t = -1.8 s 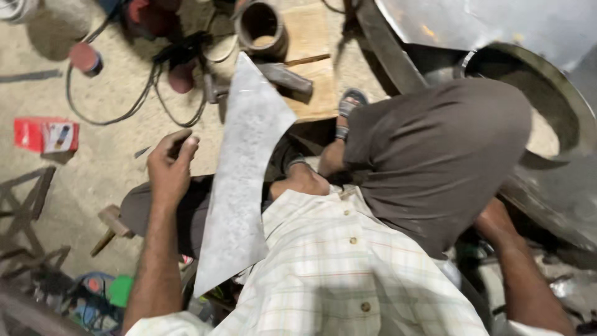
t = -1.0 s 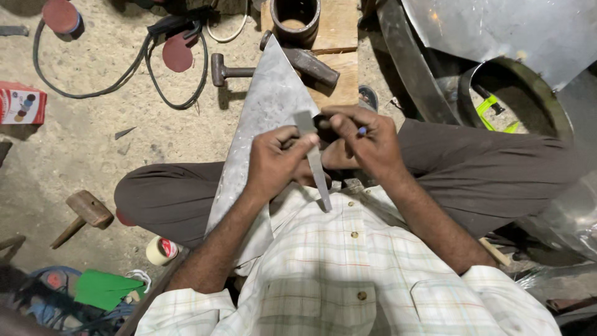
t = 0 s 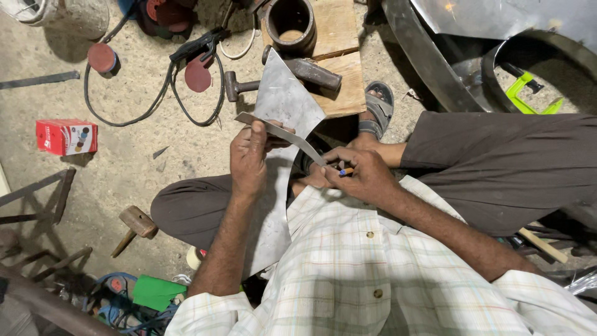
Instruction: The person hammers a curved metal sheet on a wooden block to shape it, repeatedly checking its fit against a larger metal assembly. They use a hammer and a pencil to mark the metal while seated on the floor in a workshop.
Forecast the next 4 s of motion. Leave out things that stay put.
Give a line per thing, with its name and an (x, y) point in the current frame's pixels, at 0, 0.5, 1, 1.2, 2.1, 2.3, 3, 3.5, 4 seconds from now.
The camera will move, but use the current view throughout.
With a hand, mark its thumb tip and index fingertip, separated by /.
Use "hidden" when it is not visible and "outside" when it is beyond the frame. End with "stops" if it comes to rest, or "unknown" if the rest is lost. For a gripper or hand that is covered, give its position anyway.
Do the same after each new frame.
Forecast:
narrow tapered metal strip: (287, 136) (338, 147) (238, 112) (263, 131) (251, 123) (271, 119) (362, 81) (368, 78) (371, 77)
large steel hammer with wooden handle: (311, 74) (311, 74) (311, 74) (311, 74) (363, 86) (450, 95) (441, 104) (388, 66) (404, 66)
blue-capped marking pen: (344, 172) (404, 125) (349, 145) (335, 141) hidden hidden (463, 140) (422, 100) (438, 106)
left hand: (256, 124)/(280, 126) (287, 147)/(330, 161) (249, 143)/(252, 143) (265, 148)/(269, 155) (255, 143)/(259, 148) (268, 132)/(269, 136) (365, 99)/(376, 100) (371, 100)/(381, 104) (374, 99)/(381, 102)
right hand: (325, 172)/(321, 163) (386, 112)/(376, 108) (335, 147)/(328, 140) (319, 146)/(313, 144) (375, 95)/(372, 92) (449, 134)/(447, 115) (436, 137)/(443, 114) (404, 104)/(404, 72) (407, 101)/(416, 81)

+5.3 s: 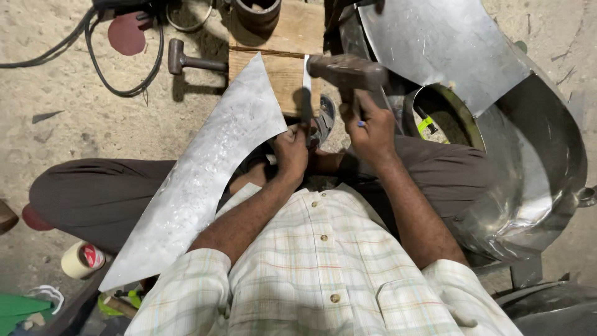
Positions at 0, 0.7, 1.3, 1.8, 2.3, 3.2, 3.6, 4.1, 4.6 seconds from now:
narrow tapered metal strip: (306, 95) (307, 106) (298, 89) (304, 98) (319, 98) (287, 90) (278, 92) (270, 164) (249, 113)
large steel hammer with wooden handle: (349, 80) (339, 145) (339, 137) (368, 126) stops
blue-capped marking pen: (361, 123) hidden hidden (320, 105) (329, 114) (332, 120) (343, 121) (311, 142) (284, 164)
left hand: (307, 119)/(316, 124) (300, 127)/(309, 127) (292, 104)/(301, 110) (300, 115)/(308, 119) (270, 99)/(281, 103) (238, 71)/(253, 77) (217, 83)/(228, 82) (275, 156)/(273, 150) (248, 101)/(239, 109)
right hand: (344, 104)/(346, 93) (342, 156)/(360, 149) (348, 121)/(353, 118) (304, 98)/(305, 83) (308, 97)/(311, 99) (305, 107)/(301, 105) (322, 109)/(315, 112) (290, 135)/(288, 132) (265, 164)/(260, 174)

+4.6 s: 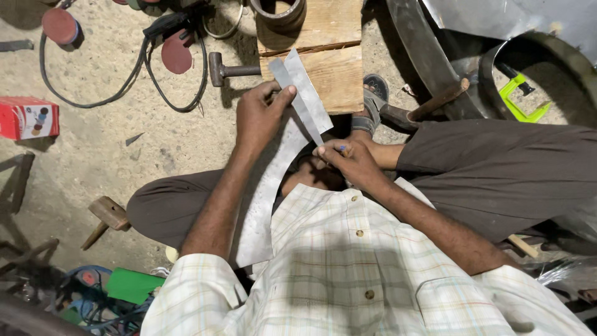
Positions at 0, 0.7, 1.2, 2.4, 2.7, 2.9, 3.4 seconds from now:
curved silver metal sheet: (272, 163) (269, 161) (269, 161) (277, 162) stops
narrow tapered metal strip: (298, 102) (290, 99) (291, 99) (316, 94) (324, 87) (325, 87) (317, 98)
blue-capped marking pen: (340, 148) (326, 146) (326, 145) (358, 143) (365, 138) (364, 138) (357, 147)
left hand: (294, 91)/(288, 100) (299, 131)/(274, 63) (299, 130)/(276, 61) (322, 120)/(297, 54) (332, 112)/(308, 46) (330, 112)/(306, 46) (323, 122)/(297, 52)
right hand: (320, 151)/(316, 161) (309, 144)/(303, 150) (310, 144)/(304, 150) (335, 141)/(327, 145) (341, 135)/(334, 138) (340, 135)/(334, 140) (336, 145)/(329, 152)

